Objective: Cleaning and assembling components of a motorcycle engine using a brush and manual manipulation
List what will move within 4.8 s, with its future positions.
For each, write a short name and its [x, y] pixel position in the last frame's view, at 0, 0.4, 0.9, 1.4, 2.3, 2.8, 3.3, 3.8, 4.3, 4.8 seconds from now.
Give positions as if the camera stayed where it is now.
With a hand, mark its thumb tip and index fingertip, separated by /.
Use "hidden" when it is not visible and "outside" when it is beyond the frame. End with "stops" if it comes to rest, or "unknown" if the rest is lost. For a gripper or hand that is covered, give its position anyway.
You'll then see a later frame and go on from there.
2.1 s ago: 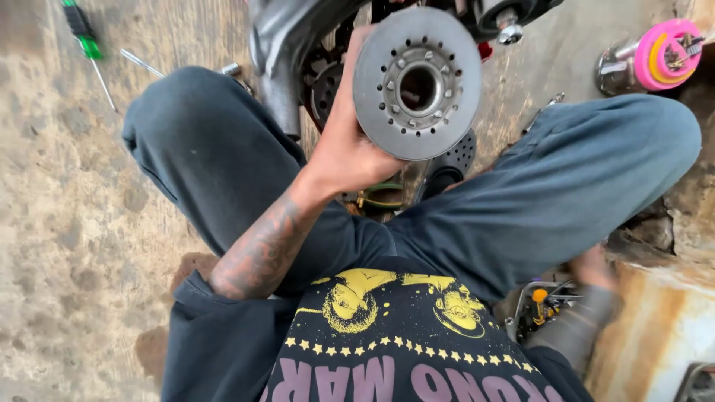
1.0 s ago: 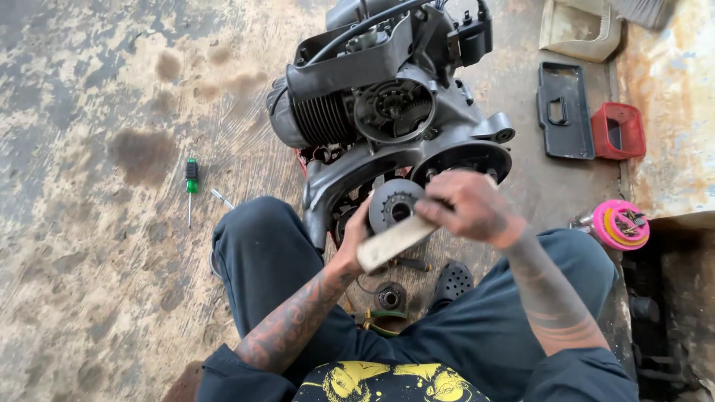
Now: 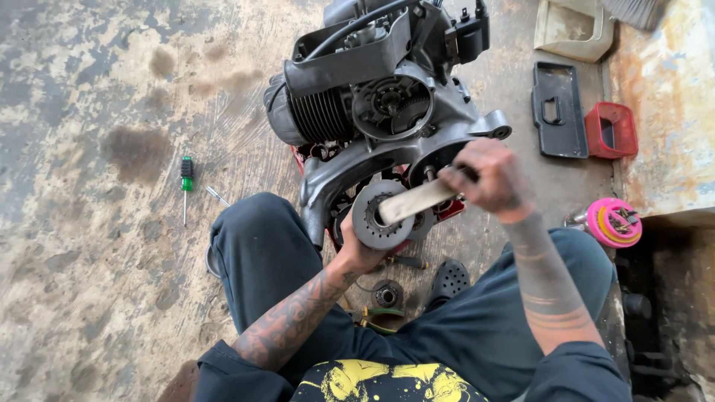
round grey metal clutch hub: [383, 214] [388, 223] [388, 221] [391, 220] [395, 226] [397, 218] [403, 229] [410, 236] stops
wooden-handled wire brush: [433, 192] [442, 199] [440, 198] [405, 226] [402, 237] [413, 222] [436, 206] [464, 204] [453, 209] [439, 225]
left hand: [399, 221]/[400, 196] [406, 228]/[408, 202] [405, 226]/[412, 206] [404, 219]/[415, 207] [391, 206]/[411, 201] [393, 205]/[410, 200] [401, 234]/[405, 206] [397, 225]/[413, 212] [400, 231]/[410, 208] [405, 231]/[416, 208]
right hand: [432, 183]/[452, 179] [436, 189]/[460, 184] [425, 185]/[457, 166] [405, 199]/[442, 178] [402, 213]/[436, 187] [413, 197]/[445, 171] [437, 186]/[465, 169] [471, 188]/[489, 174] [465, 178]/[480, 162] [449, 187]/[460, 169]

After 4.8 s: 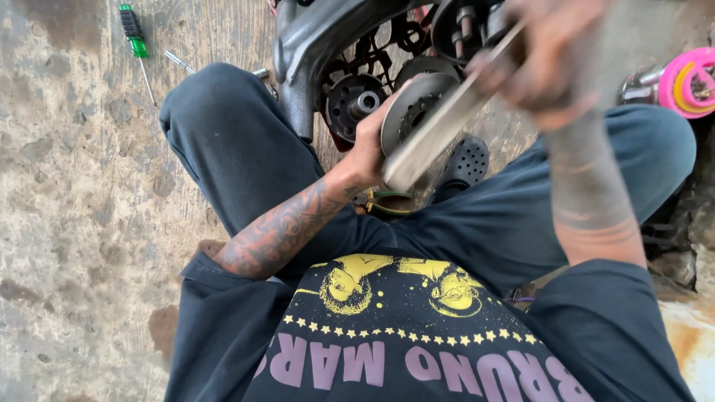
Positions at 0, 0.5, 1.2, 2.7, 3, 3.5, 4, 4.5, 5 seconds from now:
round grey metal clutch hub: [421, 118] [404, 129] [405, 132] [412, 127] [409, 139] [410, 132] [405, 133] [395, 132] [395, 134]
wooden-handled wire brush: [458, 109] [416, 156] [472, 57] [462, 106] [483, 70] [482, 66] [452, 100] [423, 146] [419, 153]
left hand: [410, 117]/[425, 81] [411, 147]/[406, 97] [382, 104]/[414, 88] [398, 115]/[429, 92] [390, 115]/[426, 103] [388, 111]/[417, 100] [381, 108]/[414, 99] [376, 109]/[407, 107] [387, 126]/[406, 98]
right hand: [480, 47]/[500, 11] [424, 108]/[464, 71] [493, 14]/[515, 0] [453, 75]/[485, 11] [500, 24]/[512, 4] [494, 16]/[506, 6] [483, 30]/[497, 22] [449, 67]/[466, 63] [438, 81]/[459, 68]

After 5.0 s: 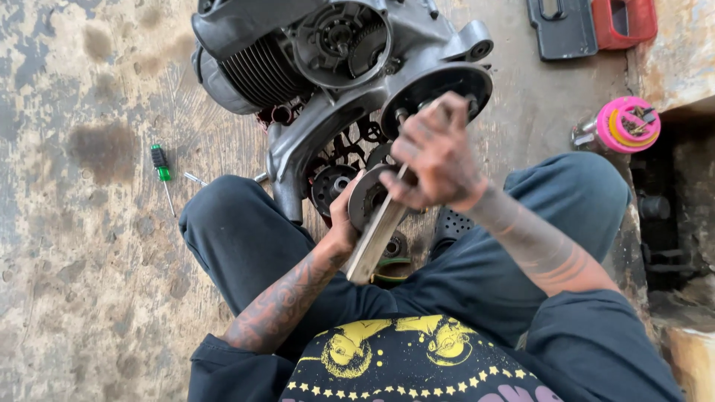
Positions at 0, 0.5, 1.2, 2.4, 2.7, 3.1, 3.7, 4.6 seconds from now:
round grey metal clutch hub: [377, 200] [377, 195] [377, 195] [379, 195] [380, 199] [376, 188] [381, 185] [370, 170]
wooden-handled wire brush: [391, 212] [405, 188] [401, 198] [417, 159] [414, 163] [397, 187] [406, 171] [386, 171]
left hand: [368, 194]/[381, 170] [352, 179]/[382, 169] [351, 176]/[384, 170] [356, 173]/[376, 178] [367, 185]/[383, 181] [351, 175]/[376, 168] [354, 169]/[378, 166] [346, 156]/[368, 154]
right hand: [393, 156]/[409, 144] [411, 136]/[430, 131] [409, 142]/[431, 135] [416, 117]/[441, 117] [414, 124]/[437, 120] [396, 140]/[412, 134] [410, 118]/[429, 122] [387, 119]/[409, 119]

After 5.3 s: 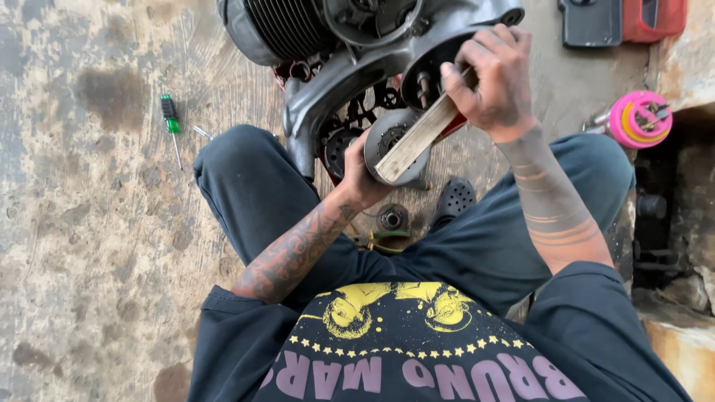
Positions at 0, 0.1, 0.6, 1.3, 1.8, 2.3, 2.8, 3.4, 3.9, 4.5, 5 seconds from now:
round grey metal clutch hub: [397, 146] [397, 147] [393, 156] [398, 159] [395, 155] [385, 161] [386, 164] [386, 164] [389, 164] stops
wooden-handled wire brush: [436, 121] [433, 127] [411, 159] [433, 131] [432, 130] [414, 157] [408, 173] [429, 134] [435, 130] [406, 183] [424, 147]
left hand: [374, 128]/[401, 121] [375, 133]/[399, 124] [378, 138]/[396, 141] [378, 141]/[401, 141] [369, 142]/[390, 148] [368, 140]/[393, 136] [365, 143]/[394, 140] [363, 146]/[392, 141] [367, 145]/[393, 144] [369, 147]/[392, 150] [370, 151]/[393, 146]
right hand: [439, 73]/[457, 80] [434, 81]/[448, 83] [413, 102]/[436, 104] [434, 88]/[455, 89] [436, 85]/[450, 86] [424, 101]/[441, 98] [414, 111]/[432, 110] [435, 92]/[448, 94] [444, 80]/[458, 88] [414, 120]/[432, 116] [431, 96]/[450, 101]

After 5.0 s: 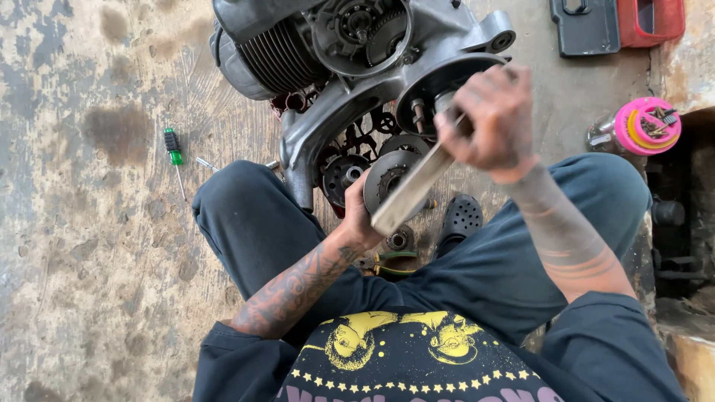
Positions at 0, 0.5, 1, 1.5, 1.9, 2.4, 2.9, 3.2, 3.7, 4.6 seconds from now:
wooden-handled wire brush: [428, 170] [440, 152] [418, 187] [411, 213] [418, 206] [423, 204] [443, 161] [416, 209] [423, 169] [440, 136]
left hand: [373, 171]/[396, 166] [374, 172]/[395, 164] [374, 172]/[393, 169] [372, 173]/[396, 173] [374, 173]/[397, 175] [373, 170]/[394, 174] [372, 173]/[396, 168] [374, 165]/[392, 176] [369, 162]/[387, 174] [371, 169]/[383, 181]
right hand: [434, 121]/[452, 125] [444, 109]/[458, 116] [428, 125]/[446, 131] [420, 148]/[435, 145] [429, 143]/[448, 140] [432, 138]/[451, 138] [450, 117]/[464, 118] [426, 140]/[447, 140] [426, 118]/[449, 121] [440, 96]/[458, 104]

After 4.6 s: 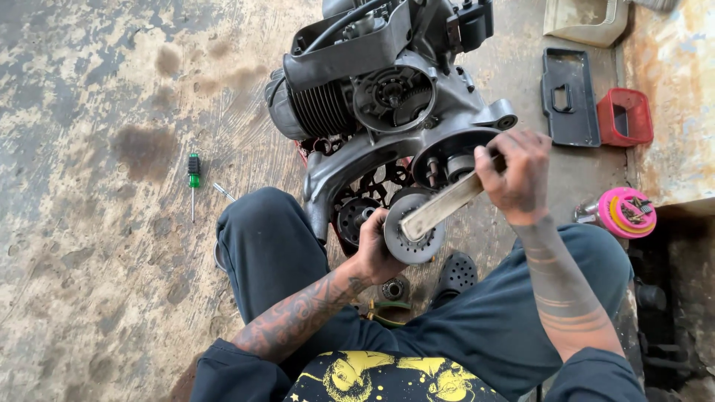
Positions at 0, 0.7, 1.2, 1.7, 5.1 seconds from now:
round grey metal clutch hub: [413, 228] [417, 227] [416, 226] [417, 229] [311, 255]
wooden-handled wire brush: [460, 192] [436, 226] [456, 203] [443, 224] [638, 203]
dark ring-shaped clutch plate: [411, 198] [411, 198] [411, 198] [411, 198] [456, 218]
left hand: [399, 210]/[408, 222] [398, 211]/[405, 225] [403, 211]/[416, 221] [401, 219]/[414, 224] [442, 193]/[444, 167]
right hand: [464, 159]/[478, 168] [451, 178]/[467, 184] [465, 167]/[479, 176] [456, 179]/[473, 187] [692, 193]/[694, 193]

